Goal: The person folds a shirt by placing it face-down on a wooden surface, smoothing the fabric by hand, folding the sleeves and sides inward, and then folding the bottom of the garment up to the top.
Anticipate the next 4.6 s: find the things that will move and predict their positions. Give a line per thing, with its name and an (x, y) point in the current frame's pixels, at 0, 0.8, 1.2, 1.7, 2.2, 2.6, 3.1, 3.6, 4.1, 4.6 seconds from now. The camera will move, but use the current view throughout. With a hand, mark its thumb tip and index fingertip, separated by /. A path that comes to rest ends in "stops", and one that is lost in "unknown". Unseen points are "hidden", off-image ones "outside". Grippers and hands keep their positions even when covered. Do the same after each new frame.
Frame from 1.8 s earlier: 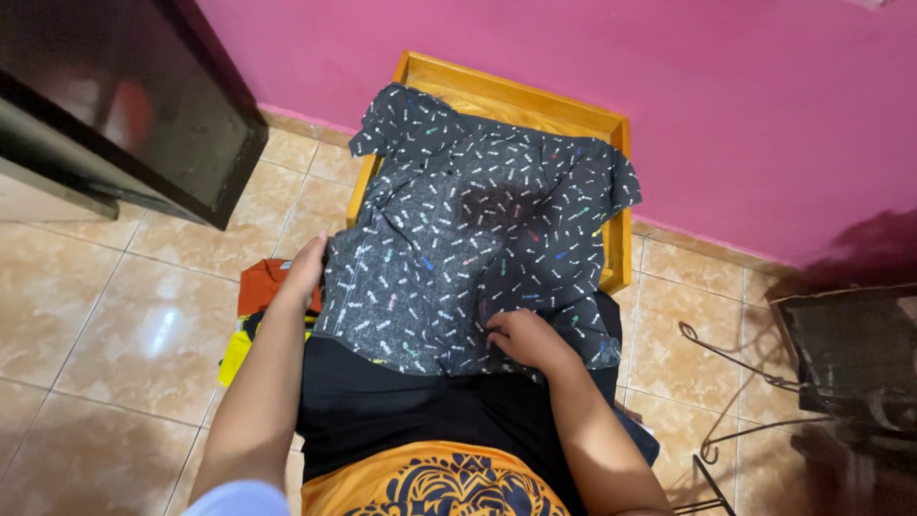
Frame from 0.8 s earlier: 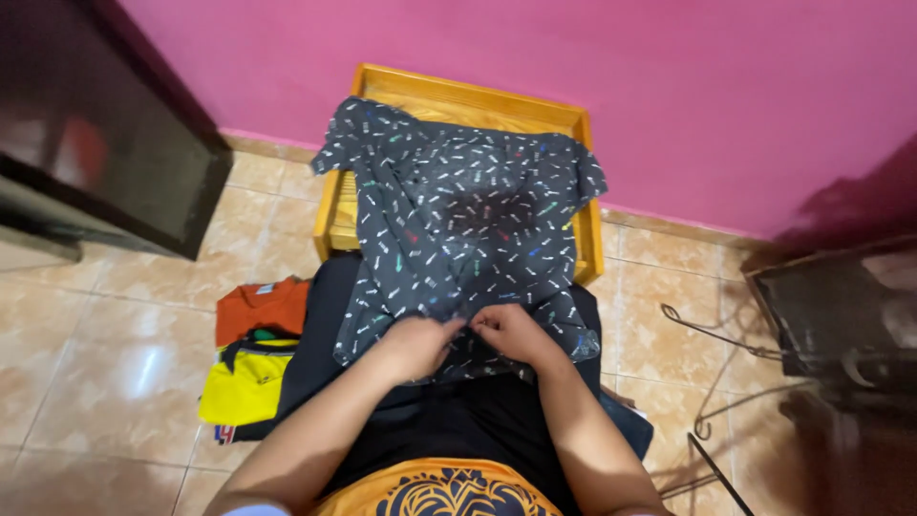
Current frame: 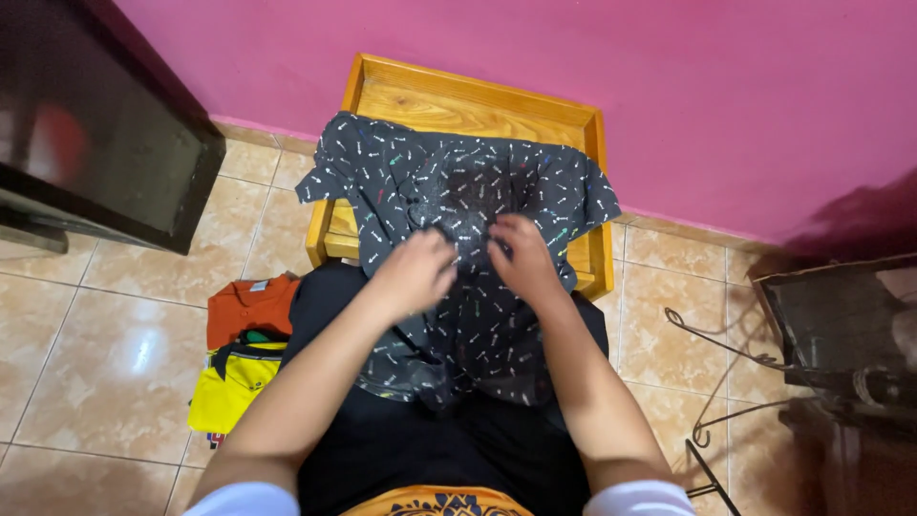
dark patterned short-sleeve shirt: (464, 244) (471, 224) (467, 213) (468, 216) (465, 212) (464, 212) (457, 229) (456, 249) stops
left hand: (451, 274)/(450, 260) (448, 206)/(430, 186) (489, 145)/(482, 122) (462, 211)/(460, 198) (467, 204)/(463, 200) (468, 204)/(468, 203) (465, 240)/(465, 238) (458, 267)/(460, 263) (468, 267)/(467, 260) (460, 269)/(461, 261)
right hand: (489, 248)/(490, 236) (510, 215)/(520, 194) (488, 189)/(497, 149) (476, 211)/(480, 198) (480, 199)/(484, 196) (478, 203)/(477, 201) (471, 240)/(469, 238) (466, 271)/(463, 265) stops

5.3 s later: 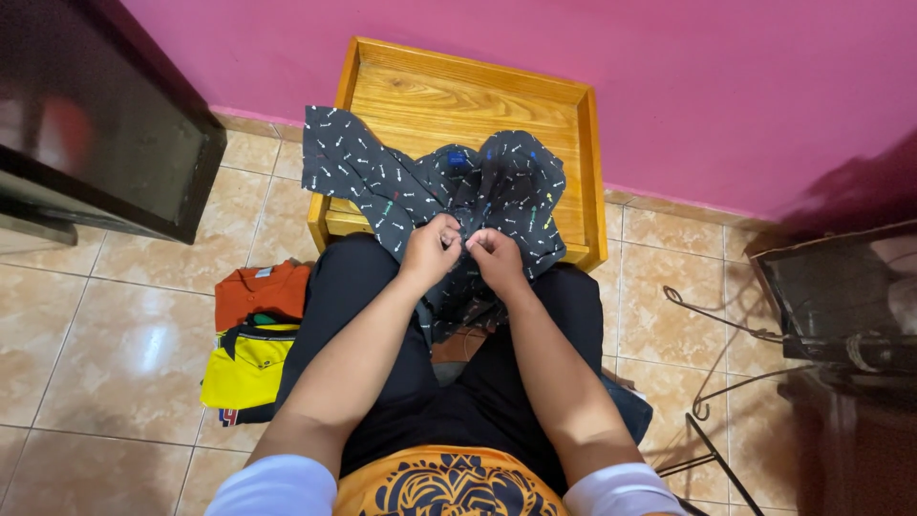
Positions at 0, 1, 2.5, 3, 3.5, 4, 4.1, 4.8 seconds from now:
left hand: (456, 243)/(457, 229) (457, 245)/(454, 238) (469, 252)/(468, 248) (468, 243)/(466, 237) (466, 238)/(466, 237) (460, 240)/(466, 237) (461, 241)/(467, 237) (471, 255)/(470, 246)
right hand: (467, 243)/(466, 242) (469, 250)/(483, 237) (475, 263)/(478, 262) (484, 251)/(489, 255) (474, 246)/(476, 244) (468, 246)/(468, 241) (468, 248)/(469, 242) (469, 253)/(474, 251)

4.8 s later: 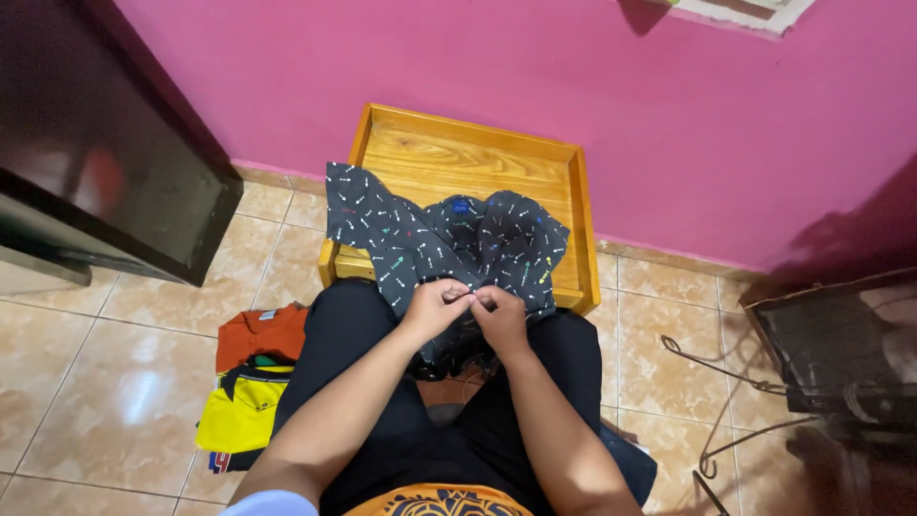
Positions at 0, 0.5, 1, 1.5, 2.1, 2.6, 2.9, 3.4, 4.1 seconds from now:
left hand: (470, 300)/(470, 292) (466, 299)/(465, 295) (459, 307)/(457, 301) (476, 319)/(471, 308) (484, 310)/(477, 305) (486, 314)/(471, 308) (484, 310)/(475, 305) (486, 316)/(478, 309) (479, 294)/(475, 291)
right hand: (468, 298)/(473, 296) (468, 302)/(469, 300) (467, 297)/(465, 297) (491, 284)/(491, 285) (492, 284)/(492, 283) (486, 288)/(486, 288) (489, 287)/(488, 288) (499, 280)/(499, 281) (468, 303)/(472, 302)

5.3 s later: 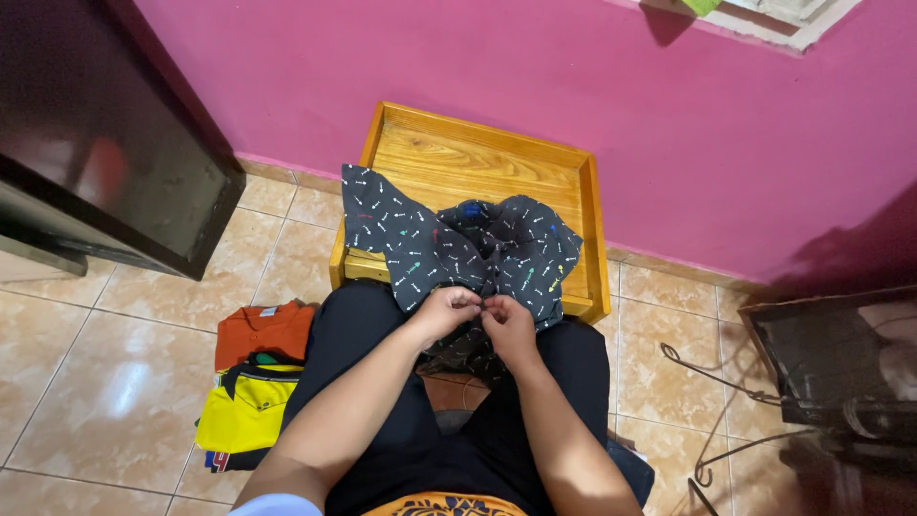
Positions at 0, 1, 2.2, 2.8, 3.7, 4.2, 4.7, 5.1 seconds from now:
left hand: (479, 310)/(482, 299) (477, 309)/(480, 302) (474, 312)/(475, 306) (473, 306)/(475, 298) (470, 298)/(470, 294) (471, 290)/(470, 286) (476, 301)/(481, 292) (474, 305)/(477, 297)

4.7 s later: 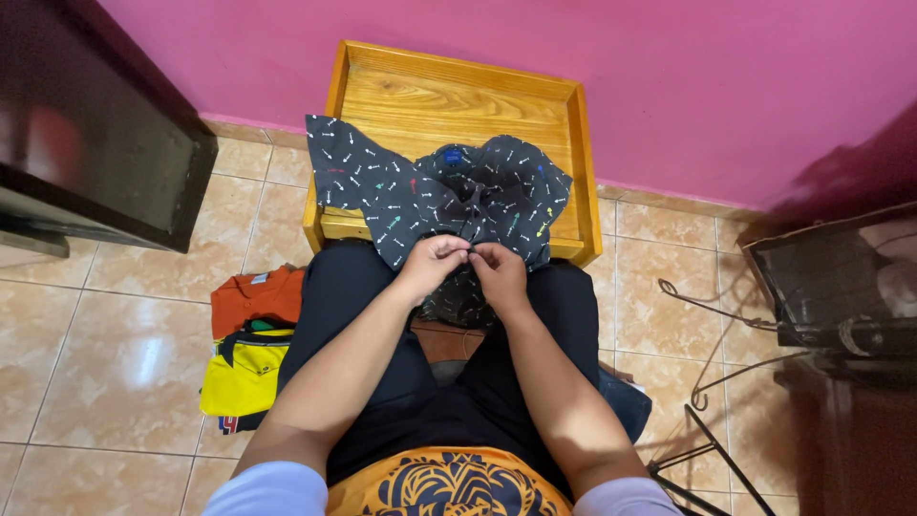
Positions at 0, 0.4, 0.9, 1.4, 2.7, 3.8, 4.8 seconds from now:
left hand: (465, 253)/(470, 244) (463, 257)/(466, 249) (455, 257)/(454, 249) (463, 261)/(464, 254) (461, 262)/(464, 255) (463, 267)/(467, 262) (460, 259)/(463, 253)

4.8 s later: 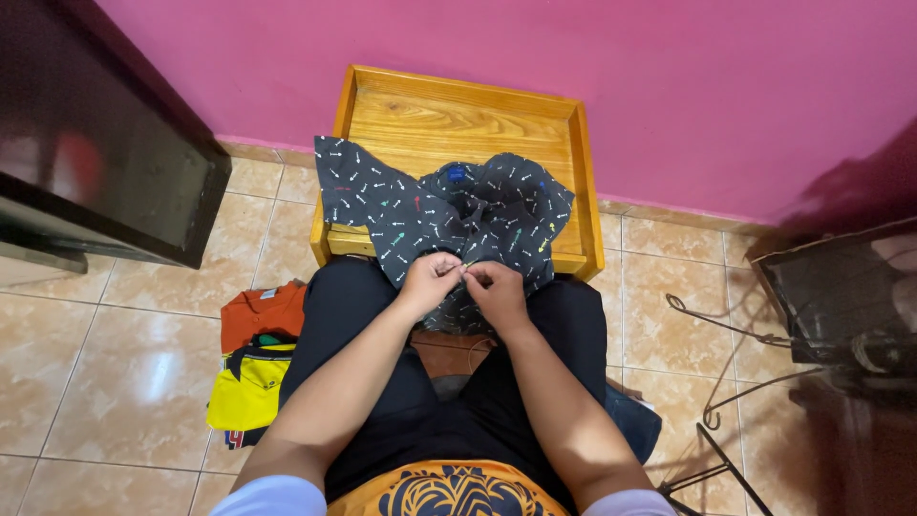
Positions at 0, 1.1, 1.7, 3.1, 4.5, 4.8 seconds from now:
left hand: (462, 271)/(464, 264) (473, 288)/(471, 279) (486, 283)/(477, 286) (458, 281)/(452, 279) (451, 293)/(454, 282) (461, 306)/(466, 296)
right hand: (465, 275)/(465, 272) (485, 261)/(481, 261) (508, 249)/(504, 249) (484, 291)/(482, 289) (495, 291)/(496, 287) (467, 305)/(471, 303)

